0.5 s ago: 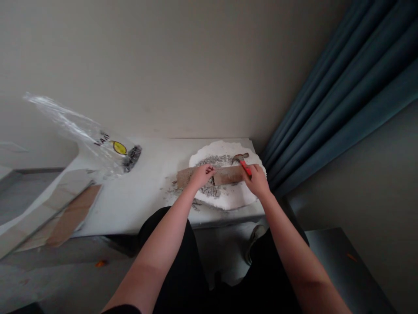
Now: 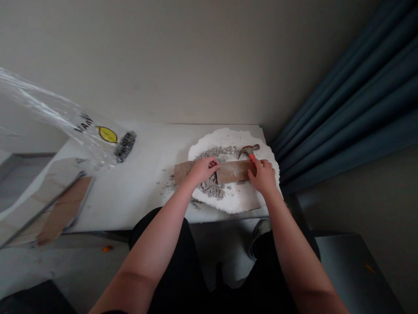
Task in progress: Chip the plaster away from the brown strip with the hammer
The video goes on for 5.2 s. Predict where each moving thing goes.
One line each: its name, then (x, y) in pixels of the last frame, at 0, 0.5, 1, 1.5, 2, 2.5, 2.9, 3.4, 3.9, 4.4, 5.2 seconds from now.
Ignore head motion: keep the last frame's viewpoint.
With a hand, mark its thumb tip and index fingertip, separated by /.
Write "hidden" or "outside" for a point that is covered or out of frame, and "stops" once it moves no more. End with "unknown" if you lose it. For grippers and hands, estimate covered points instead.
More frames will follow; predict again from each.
claw hammer with red and black handle: (260, 171) (260, 173) (262, 173) (262, 173) (262, 173) (262, 173) (262, 173) (266, 172) (251, 188) (243, 189) (242, 193)
right hand: (250, 171)/(253, 162) (250, 169)/(253, 160) (253, 170)/(257, 163) (257, 174)/(262, 171) (257, 174)/(261, 171) (257, 174)/(262, 171) (257, 174)/(262, 171) (260, 173)/(262, 164) (241, 190)/(243, 168) (232, 192)/(233, 170) (235, 196)/(236, 173)

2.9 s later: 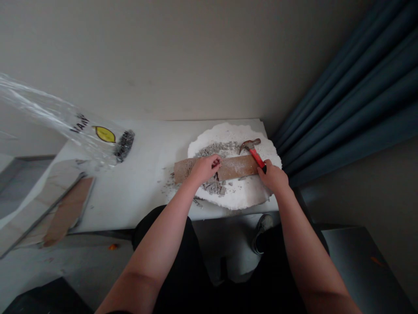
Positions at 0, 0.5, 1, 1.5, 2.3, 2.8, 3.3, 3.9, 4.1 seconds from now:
claw hammer with red and black handle: (264, 167) (268, 167) (252, 187) (243, 189) (243, 193) (244, 190) (242, 191) stops
left hand: (219, 166)/(221, 164) (219, 167)/(220, 159) stops
right hand: (259, 169)/(264, 165) (262, 167)/(264, 159) (243, 186)/(244, 163) (233, 188)/(234, 165) (236, 192)/(237, 169) (235, 192)/(236, 168) (233, 192)/(233, 169) stops

